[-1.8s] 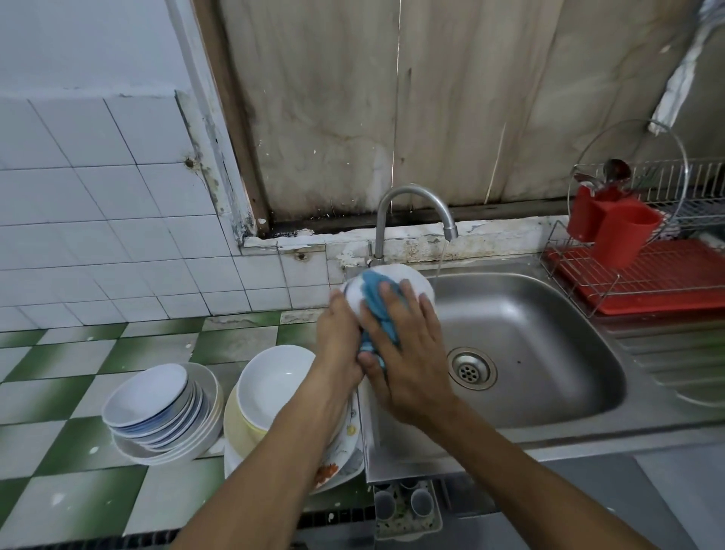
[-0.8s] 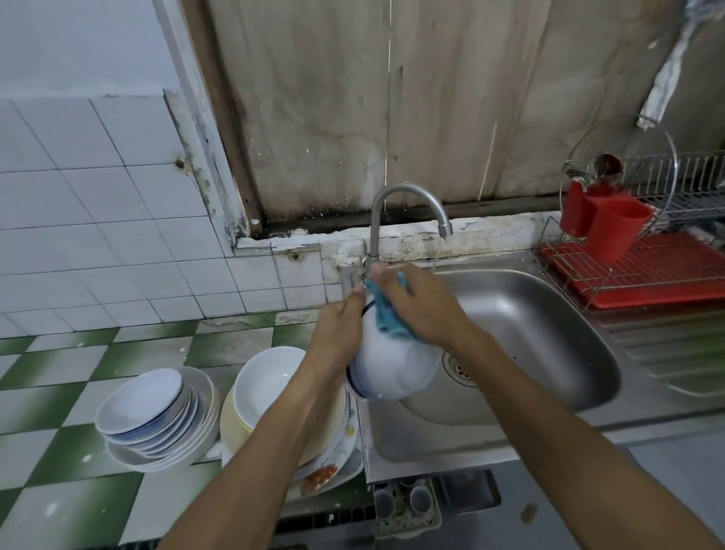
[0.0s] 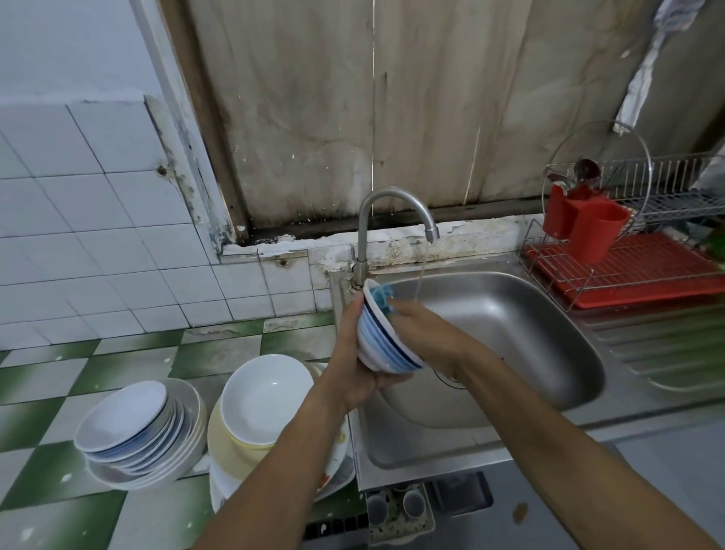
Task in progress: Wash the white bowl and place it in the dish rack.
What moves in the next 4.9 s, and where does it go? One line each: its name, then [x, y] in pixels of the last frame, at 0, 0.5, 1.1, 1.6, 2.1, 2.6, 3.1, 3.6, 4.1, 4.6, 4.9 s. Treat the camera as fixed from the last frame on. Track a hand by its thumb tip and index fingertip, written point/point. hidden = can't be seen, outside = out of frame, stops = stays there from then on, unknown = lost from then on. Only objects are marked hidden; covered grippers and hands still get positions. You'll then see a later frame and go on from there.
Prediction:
white bowl with blue stripes: [383, 335] [371, 334] [364, 335] [366, 331] [406, 317] [423, 329] [621, 337] outside outside outside outside
blue cloth: [383, 298] [382, 301] [372, 302] [400, 301] [375, 312] [485, 366] [638, 391] outside outside outside outside
left hand: [365, 299]/[397, 312] [354, 294]/[384, 315] [342, 292]/[382, 317] [315, 292]/[375, 336] [346, 329]/[351, 327] [369, 281]/[390, 296] [665, 357]/[592, 295] outside outside outside outside
right hand: [368, 310]/[359, 326] [372, 304]/[365, 300] [364, 297]/[358, 310] [375, 320]/[371, 309] [364, 335]/[361, 305] [474, 293]/[441, 309] [678, 334]/[610, 329] outside outside outside outside

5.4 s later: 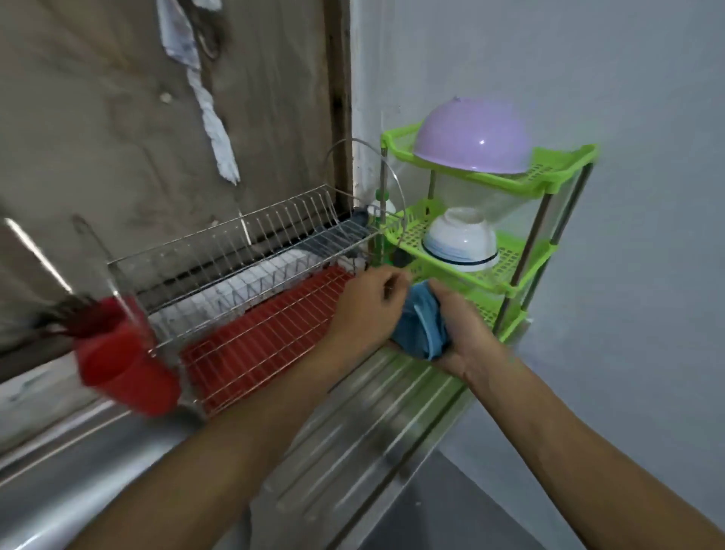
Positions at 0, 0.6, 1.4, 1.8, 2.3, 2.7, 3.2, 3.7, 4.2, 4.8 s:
blue cloth: [420, 322] outside hidden hidden hidden hidden hidden hidden hidden outside
left hand: [408, 273]/[408, 281] outside unknown
right hand: [425, 279]/[399, 297] outside unknown

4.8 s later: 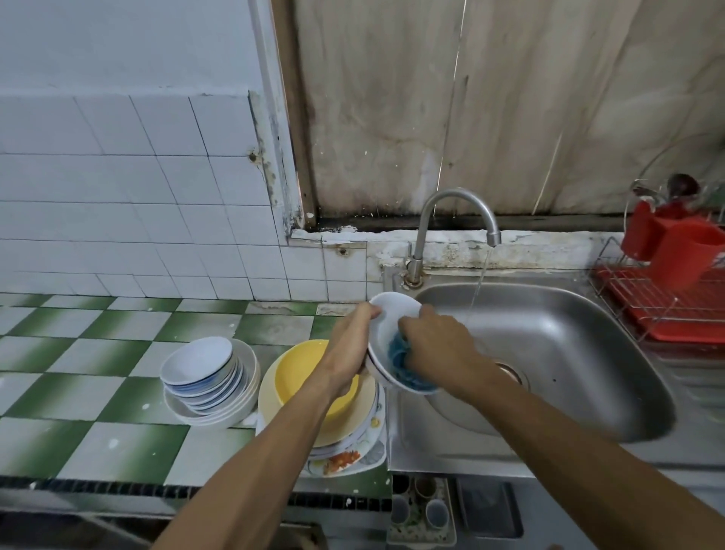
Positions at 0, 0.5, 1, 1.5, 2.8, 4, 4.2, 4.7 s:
white bowl with blue stripes: [397, 338] [395, 327] [398, 330] [418, 305] [403, 334] [430, 348] [429, 327] [436, 333]
blue cloth: [404, 358] [403, 379] [455, 300] [397, 309] [427, 332] [408, 329] [424, 388] [497, 304]
left hand: [373, 305]/[386, 317] [372, 295]/[386, 318] [356, 282]/[381, 301] [366, 291]/[391, 303] [387, 288]/[418, 335] [400, 307]/[426, 324] [403, 304]/[431, 331] [388, 292]/[409, 309]
right hand: [407, 356]/[409, 335] [379, 380]/[382, 369] [441, 269]/[428, 290] [381, 339]/[380, 299] [411, 294]/[433, 325] [412, 315]/[403, 321] [389, 360]/[408, 373] [473, 278]/[463, 295]

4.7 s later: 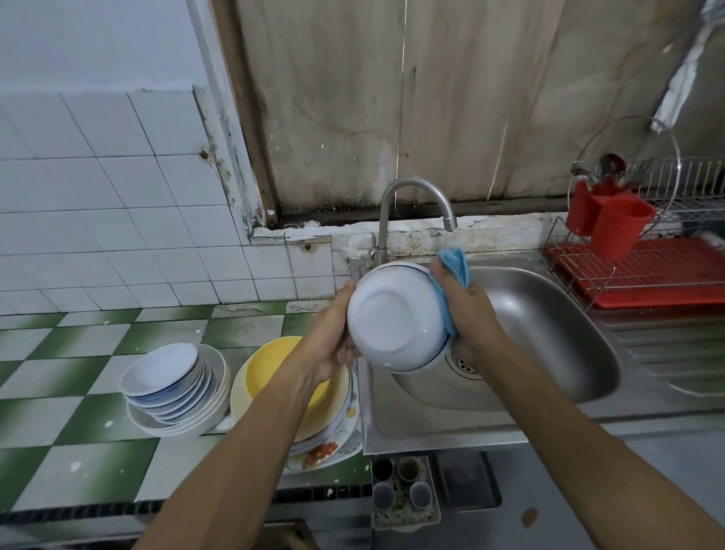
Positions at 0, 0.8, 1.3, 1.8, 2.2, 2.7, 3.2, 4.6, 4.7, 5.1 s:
white bowl with blue stripes: [398, 318] [411, 340] [381, 301] [403, 344] [409, 332] [425, 334] [479, 330] outside outside outside
blue cloth: [452, 284] [422, 285] [404, 298] [443, 308] [430, 321] [420, 319] [509, 293] outside outside outside
left hand: [349, 281]/[372, 297] [346, 266]/[409, 292] [366, 294]/[396, 298] [357, 268]/[376, 311] [394, 291]/[410, 300] [409, 287]/[431, 298] [448, 266]/[471, 302] outside outside outside
right hand: [428, 261]/[421, 278] [417, 255]/[412, 294] [385, 333]/[387, 289] [416, 282]/[425, 315] [423, 278]/[408, 323] [431, 313]/[432, 306] [469, 311]/[474, 293] outside outside outside

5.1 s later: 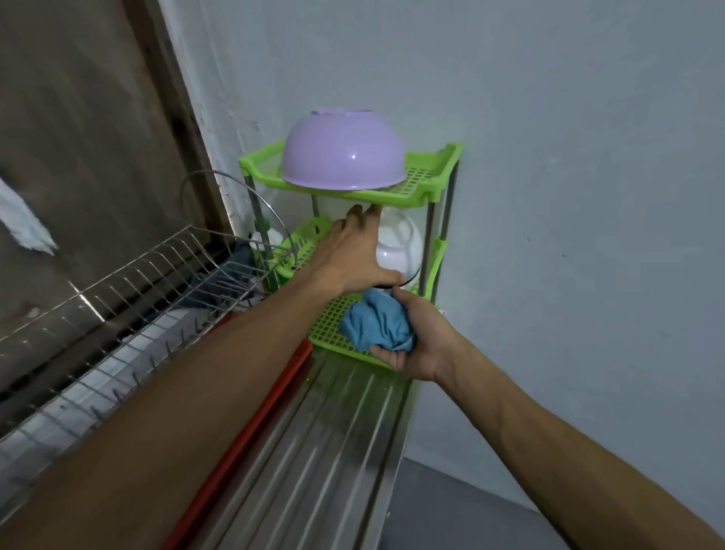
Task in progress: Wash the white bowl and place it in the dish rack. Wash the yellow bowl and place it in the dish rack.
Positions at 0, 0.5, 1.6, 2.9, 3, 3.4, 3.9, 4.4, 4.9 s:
white bowl with blue stripes: [395, 248] [389, 245] [369, 248] hidden hidden hidden hidden hidden hidden
blue cloth: [377, 322] [381, 326] [364, 346] hidden hidden hidden hidden hidden hidden
left hand: [404, 281]/[375, 205] [385, 264]/[363, 202] [343, 266]/[339, 233] unknown
right hand: [389, 288]/[368, 311] [389, 293]/[370, 310] [372, 307]/[351, 333] unknown

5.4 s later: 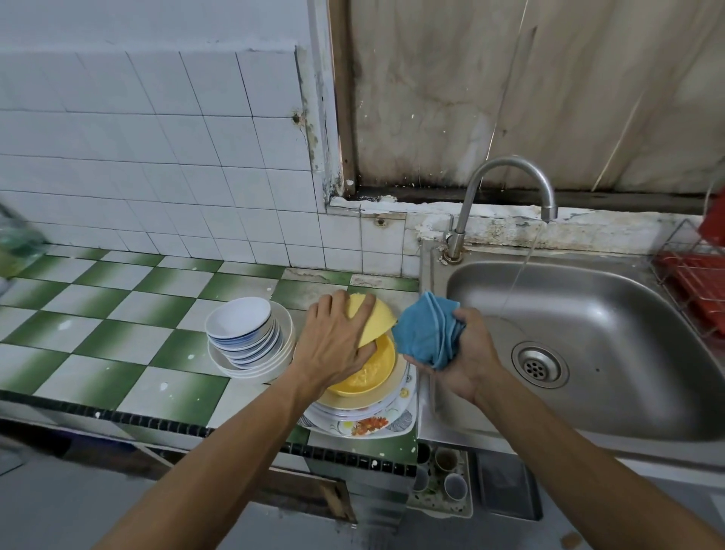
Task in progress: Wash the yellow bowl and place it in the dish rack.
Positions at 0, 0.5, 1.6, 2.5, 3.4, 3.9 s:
yellow bowl: [369, 316] [433, 292] [441, 295] [461, 274] [442, 339] [419, 306]
blue cloth: [428, 330] [405, 294] [411, 321] [422, 263] [431, 297] [444, 289]
left hand: [374, 339]/[362, 298] [390, 257]/[404, 274] [409, 247]/[416, 278] [399, 263]/[418, 273] [425, 255]/[447, 270] [411, 258]/[433, 311]
right hand: [450, 310]/[425, 311] [396, 306]/[385, 307] [386, 350]/[402, 336] [406, 304]/[403, 292] [418, 247]/[403, 238] [421, 265]/[451, 294]

